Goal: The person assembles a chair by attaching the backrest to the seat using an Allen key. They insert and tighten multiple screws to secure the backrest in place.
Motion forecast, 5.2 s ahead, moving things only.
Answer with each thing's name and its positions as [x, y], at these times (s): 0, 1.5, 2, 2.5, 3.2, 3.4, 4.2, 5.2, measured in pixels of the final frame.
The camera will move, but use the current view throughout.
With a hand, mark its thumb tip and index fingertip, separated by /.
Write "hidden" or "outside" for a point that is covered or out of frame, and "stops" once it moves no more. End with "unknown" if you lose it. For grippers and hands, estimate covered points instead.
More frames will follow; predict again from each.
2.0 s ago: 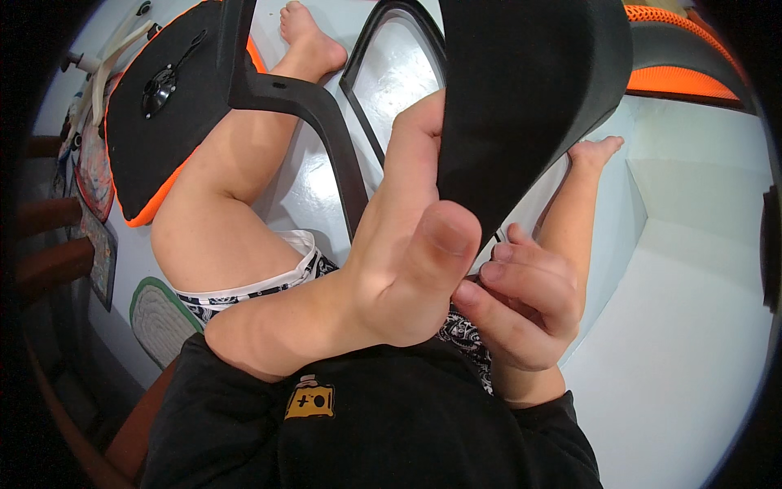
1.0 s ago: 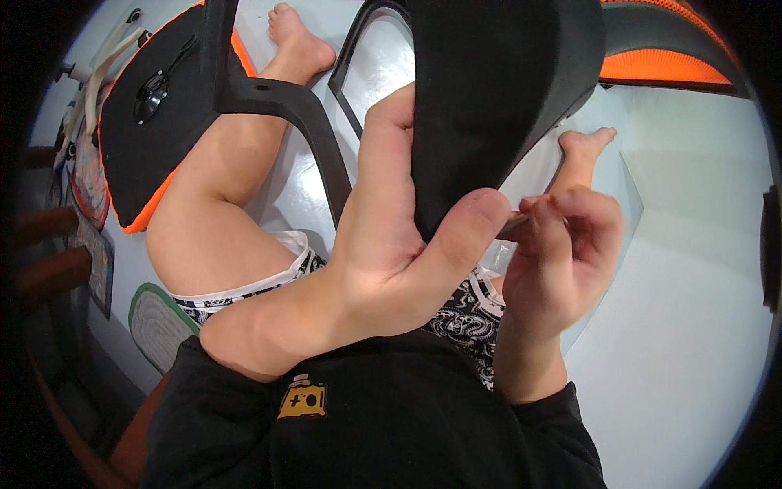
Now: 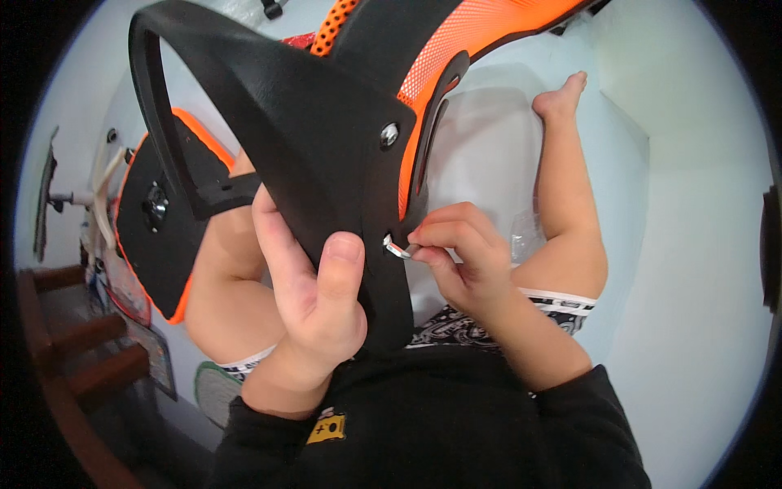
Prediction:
orange mesh chair backrest with black armrest frame: [354, 104] [329, 95] [325, 96] [332, 96] [334, 98] [338, 100] [331, 98] [312, 85]
silver Allen key: [403, 253] [418, 156] [416, 155] [415, 160] [427, 178] [456, 172] [443, 159] [416, 158]
left hand: [345, 239]/[291, 158] [355, 174]/[288, 102] [278, 167]/[286, 105] [287, 168]/[290, 106] [277, 168]/[282, 100] [284, 166]/[280, 105] [341, 179]/[279, 104] [365, 184]/[293, 108]
right hand: [410, 252]/[416, 240] [422, 217]/[407, 212] [408, 245]/[369, 213] [412, 221]/[379, 197] [408, 212]/[418, 196] [426, 186]/[439, 171] [482, 163]/[463, 146] [459, 179]/[399, 173]

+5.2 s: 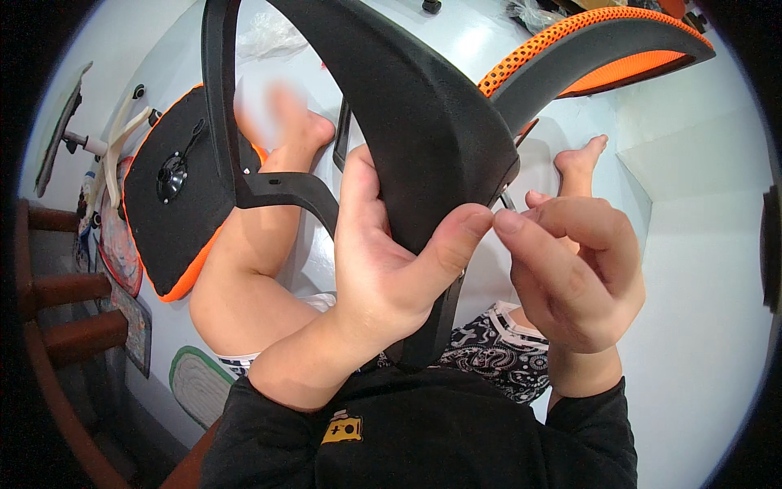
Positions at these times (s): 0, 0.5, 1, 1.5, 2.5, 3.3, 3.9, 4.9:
silver Allen key: [510, 205] [506, 225] [510, 201] [527, 192] [505, 238] [540, 218] [525, 207] [525, 221]
left hand: [485, 219]/[421, 132] [445, 202]/[424, 134] [379, 194]/[415, 129] [365, 190]/[400, 121] [339, 191]/[397, 111] [385, 195]/[421, 119] [418, 205]/[430, 161] [401, 186]/[427, 145]
right hand: [531, 227]/[506, 216] [488, 272]/[475, 246] [499, 252]/[493, 245] [549, 180]/[547, 153] [527, 237]/[538, 220] [562, 251]/[576, 241] [541, 261]/[545, 256] [543, 252]/[544, 245]

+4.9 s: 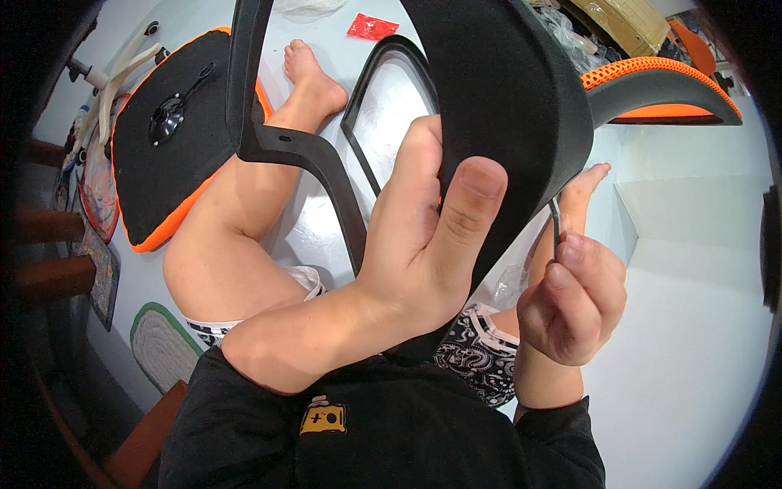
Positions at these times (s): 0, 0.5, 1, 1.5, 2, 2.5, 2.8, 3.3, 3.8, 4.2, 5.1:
orange mesh chair backrest with black armrest frame: [535, 108] [538, 107] [543, 110] [541, 121] [549, 125] [542, 120] [549, 122] [521, 136] [497, 124] [509, 144] [507, 130]
silver Allen key: [556, 229] [569, 232] [570, 206] [574, 228] [554, 227] [556, 220] [576, 218] [558, 202] [535, 195] [498, 203] [509, 217]
left hand: [484, 163]/[492, 130] [487, 166]/[495, 133] [489, 171]/[493, 133] [475, 174]/[485, 116] [486, 178]/[485, 124] [465, 180]/[478, 111] [537, 218]/[490, 124] [532, 203]/[480, 106] [500, 191]/[442, 91] [503, 198]/[458, 102] [523, 211]/[489, 128]
right hand: [565, 262]/[572, 255] [579, 251]/[589, 241] [593, 197]/[585, 168] [579, 239]/[598, 228] [497, 279]/[504, 279] [520, 262]/[533, 254] [584, 222]/[597, 197] [599, 175]/[581, 172] [521, 207]/[565, 184] [494, 208]/[519, 203] [505, 217]/[503, 242]

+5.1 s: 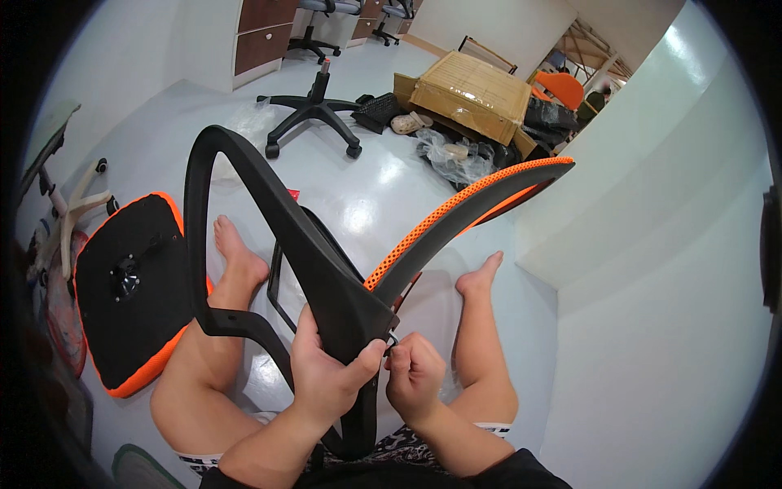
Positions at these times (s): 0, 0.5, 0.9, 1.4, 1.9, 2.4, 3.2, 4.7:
silver Allen key: [392, 344] [403, 339] [423, 338] [416, 329] [399, 336] [396, 331] [405, 305] [390, 342]
left hand: [381, 343]/[352, 300] [386, 345]/[359, 302] [390, 346]/[360, 301] [381, 345]/[345, 294] [378, 344]/[345, 290] [382, 346]/[343, 291] [377, 346]/[340, 289] [379, 354]/[332, 293]
right hand: [388, 345]/[394, 360] [393, 345]/[399, 340] [413, 352]/[418, 341] [427, 332]/[416, 337] [422, 340]/[419, 336] [429, 342]/[419, 339] [402, 320]/[405, 324] [388, 334]/[401, 327]

